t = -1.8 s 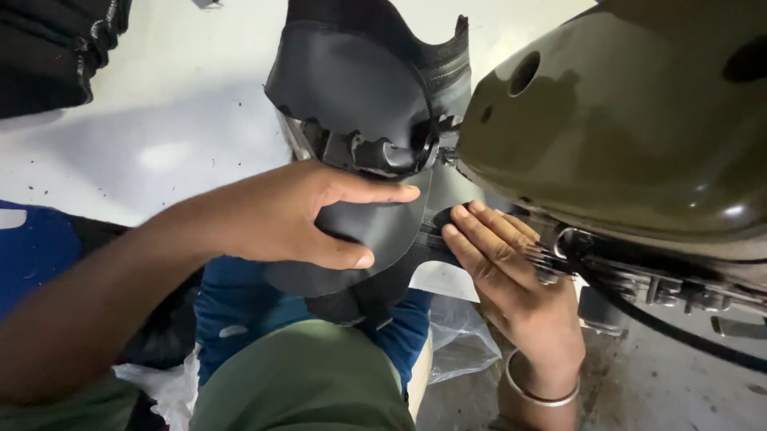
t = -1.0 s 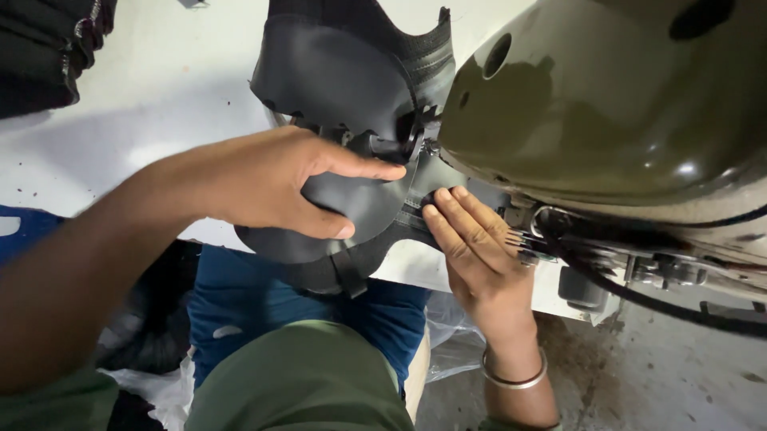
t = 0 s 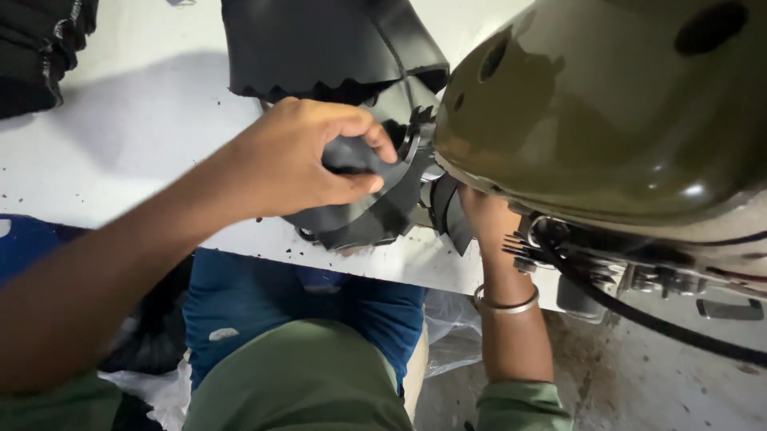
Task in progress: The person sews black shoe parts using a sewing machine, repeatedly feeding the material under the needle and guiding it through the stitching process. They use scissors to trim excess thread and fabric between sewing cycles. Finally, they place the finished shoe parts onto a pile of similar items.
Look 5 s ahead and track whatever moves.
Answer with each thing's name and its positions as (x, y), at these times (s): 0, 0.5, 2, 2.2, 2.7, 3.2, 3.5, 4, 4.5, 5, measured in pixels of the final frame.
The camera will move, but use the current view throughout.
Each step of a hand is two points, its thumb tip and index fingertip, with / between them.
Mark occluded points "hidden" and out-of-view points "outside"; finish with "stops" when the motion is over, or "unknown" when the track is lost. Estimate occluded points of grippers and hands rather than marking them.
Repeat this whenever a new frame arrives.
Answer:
black shoe upper: (330, 43) (330, 43) (330, 43) (330, 43) (330, 43) (330, 43) (330, 43) (133, 62) outside hidden
black shoe upper: (378, 168) (390, 161) (378, 118) (378, 103) (387, 76) (389, 68) (381, 59) stops
black-handled scissors: hidden hidden (313, 233) (313, 233) (313, 233) (313, 233) (355, 207) (311, 220) (304, 239) (284, 179)
left hand: (377, 188)/(383, 159) (395, 180)/(389, 142) (383, 140)/(385, 63) (391, 130)/(383, 43) (412, 99)/(379, 29) (397, 111)/(352, 38) (246, 56)/outside (230, 119)/(174, 86) (216, 100)/(199, 34) (64, 63)/(11, 42)
right hand: (466, 169)/(474, 145) (426, 119)/(422, 74) (415, 201)/(428, 216) (426, 188)/(445, 184) (481, 174)/(498, 156) (496, 137)/(535, 118) (376, 220)/(380, 198) (342, 265)/(344, 260) (324, 239)/(330, 242) (308, 217)/(326, 203)

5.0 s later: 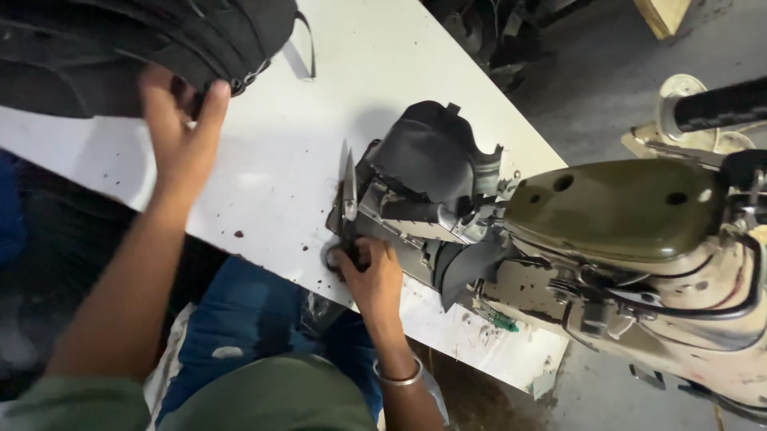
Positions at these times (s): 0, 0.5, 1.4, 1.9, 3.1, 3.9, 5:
black shoe upper: (168, 66) (180, 180) (341, 249) (343, 258) (339, 261) (344, 242) (350, 239)
gray curved heel piece: hidden hidden hidden hidden hidden (482, 265) (347, 329)
black-handled scissors: (348, 218) (375, 207) stops
left hand: (227, 92)/(192, 66) (273, 210)/(275, 180) (366, 318)/(373, 290) (367, 326)/(373, 296) (363, 334)/(362, 305) (358, 306)/(355, 280) (351, 332)/(349, 310)
right hand: (340, 254)/(358, 246) (354, 284)/(364, 275) (397, 324)/(410, 322) (384, 323)/(393, 311) (387, 325)/(396, 315) (495, 273)/(500, 272) (379, 337)/(404, 335)

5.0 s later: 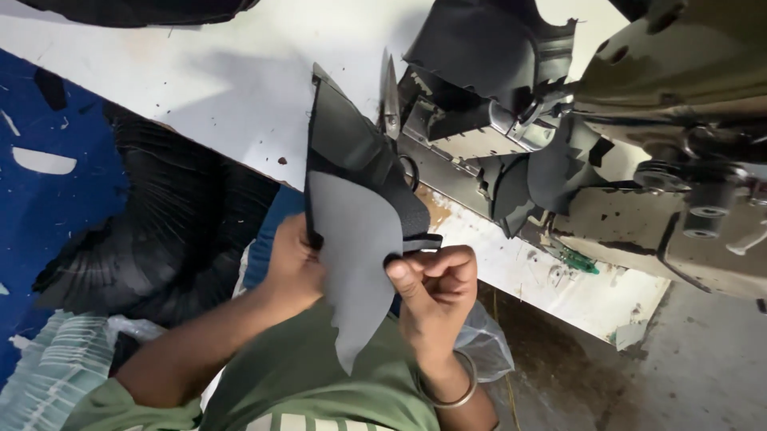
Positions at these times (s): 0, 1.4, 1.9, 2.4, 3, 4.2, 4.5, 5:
black shoe upper: (354, 156) (352, 158) (352, 172) (354, 170) (351, 193) (480, 195) (479, 181) (463, 168)
gray curved heel piece: (357, 257) (385, 221) (362, 235) (359, 229) (343, 235) (444, 182) (444, 167) (428, 149)
left hand: (363, 262)/(359, 237) (388, 248)/(387, 241) (363, 257)/(362, 241) (355, 249)/(359, 232) (342, 263)/(340, 208) (463, 196)/(504, 144) (462, 180)/(508, 135) (461, 154)/(496, 132)
right hand: (394, 266)/(423, 264) (407, 246)/(450, 249) (375, 259)/(386, 194) (366, 256)/(387, 200) (390, 231)/(414, 216) (537, 204)/(531, 183) (531, 194)/(523, 172) (526, 189)/(520, 157)

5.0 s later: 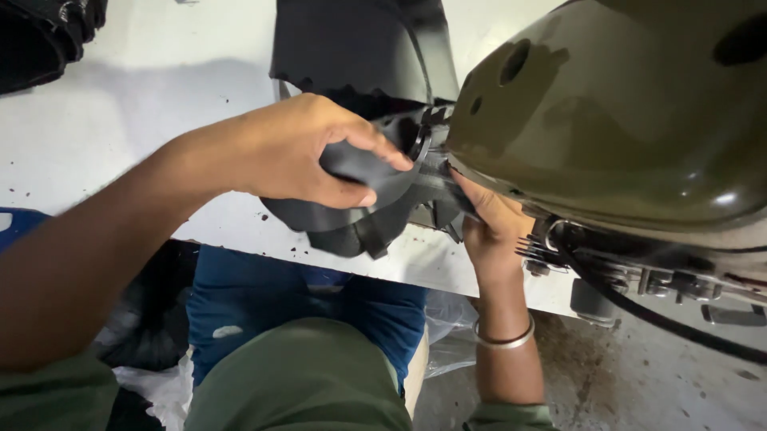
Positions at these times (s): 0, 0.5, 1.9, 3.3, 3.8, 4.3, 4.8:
black shoe upper: (357, 48) (357, 48) (357, 48) (357, 48) (357, 48) (197, 49) (159, 115)
black shoe upper: (395, 194) (398, 161) (382, 131) (381, 64) (383, 55) stops
gray curved heel piece: (354, 177) (367, 165) (362, 134) (368, 69) (377, 66) stops
black-handled scissors: (119, 223) (119, 223) (119, 223) hidden (333, 191) (330, 211) (329, 230)
left hand: (363, 202)/(405, 166) (394, 181)/(390, 158) (375, 166)/(401, 96) (405, 80)/(370, 4) (230, 38)/outside (236, 117)/(199, 77) (192, 205)/(153, 171)
right hand: (476, 204)/(458, 173) (451, 127)/(456, 88) (382, 227)/(409, 220) (490, 153)/(512, 137) (352, 211)/(362, 189) (345, 260)/(350, 258) (335, 233)/(344, 227)

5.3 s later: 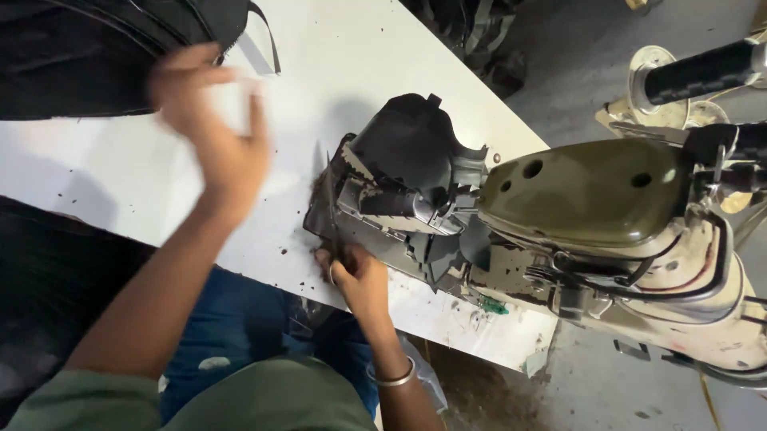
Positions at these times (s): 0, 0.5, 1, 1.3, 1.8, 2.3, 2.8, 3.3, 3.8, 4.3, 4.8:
black shoe upper: hidden (146, 17) (292, 221) (303, 234) (317, 243) (323, 249) (321, 248) (318, 247) (324, 245) (323, 236) (327, 238)
gray curved heel piece: hidden hidden hidden hidden hidden hidden hidden hidden (481, 232) (502, 274) (434, 301)
black-handled scissors: (332, 221) (323, 205) (344, 198) stops
left hand: (257, 94)/(227, 68) (196, 34)/outside (325, 298)/(330, 279) (333, 313)/(333, 296) (343, 309)/(342, 288) (348, 314)/(354, 285) (348, 316)/(353, 298) (347, 322)/(350, 297) (344, 313)/(346, 285) (352, 310)/(349, 283) (348, 305)/(346, 282)
right hand: (323, 259)/(330, 264) (327, 263)/(342, 254) (344, 296)/(348, 265) (355, 306)/(365, 291) (405, 313)/(411, 311) (365, 315)/(374, 308) (378, 304)/(376, 296) (380, 306)/(375, 301) (472, 234)/(493, 238) (535, 303)/(519, 286) (449, 314)/(453, 308)

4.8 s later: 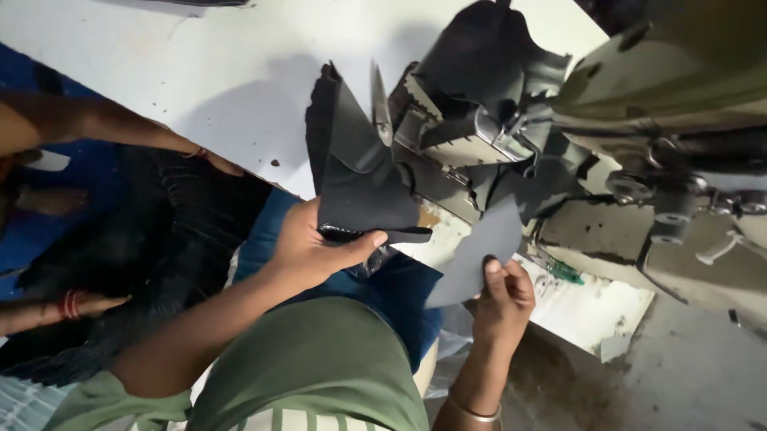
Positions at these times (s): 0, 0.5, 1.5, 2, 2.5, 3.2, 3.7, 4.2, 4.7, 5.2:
black shoe upper: (357, 168) (354, 155) (356, 167) (348, 163) (349, 181) (368, 186) (379, 246) (467, 254) (490, 192) (486, 176)
gray curved heel piece: (479, 251) (355, 250) (373, 273) (374, 244) (365, 251) (361, 238) (348, 263) (423, 260) (458, 176) (459, 159)
left hand: (380, 242)/(379, 218) (363, 259)/(359, 241) (360, 267)/(368, 241) (387, 263)/(378, 252) (362, 273)/(364, 252) (356, 259)/(369, 235) (349, 291)/(348, 215) (422, 287)/(465, 219) (457, 200)/(499, 154) (460, 173)/(510, 143)
right hand: (496, 266)/(500, 259) (398, 267)/(423, 266) (400, 266)/(439, 274) (411, 254)/(447, 270) (384, 276)/(396, 207) (371, 276)/(405, 217) (410, 252)/(423, 249) (506, 274)/(499, 259) (537, 211)/(529, 192) (527, 193)/(526, 176)

